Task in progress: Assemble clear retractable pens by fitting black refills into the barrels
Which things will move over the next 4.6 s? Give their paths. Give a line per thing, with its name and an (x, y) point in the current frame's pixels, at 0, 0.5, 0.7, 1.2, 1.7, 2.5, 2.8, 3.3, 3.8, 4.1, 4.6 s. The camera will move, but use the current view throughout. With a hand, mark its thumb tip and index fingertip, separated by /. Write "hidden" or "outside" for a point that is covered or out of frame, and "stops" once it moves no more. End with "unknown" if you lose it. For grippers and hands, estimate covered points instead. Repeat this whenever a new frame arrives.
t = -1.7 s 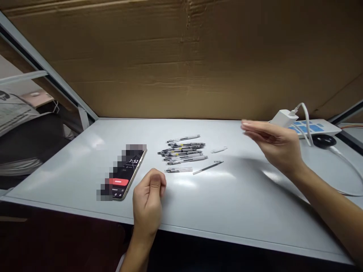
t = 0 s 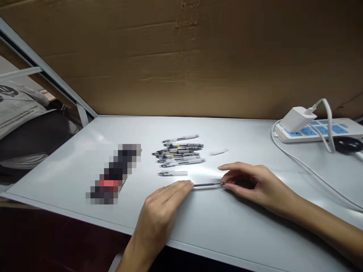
black pen refill: (204, 184) (203, 184) (203, 185) (206, 203) (208, 197) (201, 193) (201, 194) (213, 200) (221, 199) (225, 198) (225, 184)
short translucent pen grip section: (218, 152) (218, 152) (218, 152) (218, 152) (218, 152) (235, 161) (224, 181) (226, 196) (230, 196) (233, 196) (232, 183)
clear pen barrel with clip: (173, 174) (173, 174) (173, 174) (173, 174) (173, 174) (173, 174) (173, 174) (173, 174) (173, 174) (173, 174) (180, 183)
left hand: (179, 193)/(194, 186) (178, 193)/(191, 186) (179, 194)/(193, 187) (194, 211)/(216, 196) (186, 215)/(222, 189) (182, 212)/(213, 184) (184, 212)/(212, 186) (195, 209)/(215, 199) (227, 218)/(231, 198) (211, 206)/(212, 188) (185, 183)/(188, 183)
right hand: (229, 187)/(217, 173) (230, 185)/(218, 175) (230, 186)/(218, 177) (228, 202)/(221, 192) (230, 170)/(219, 165) (235, 161)/(233, 159) (234, 183)/(227, 181) (232, 200)/(221, 197) (228, 212)/(215, 208) (232, 197)/(224, 197) (231, 185)/(225, 186)

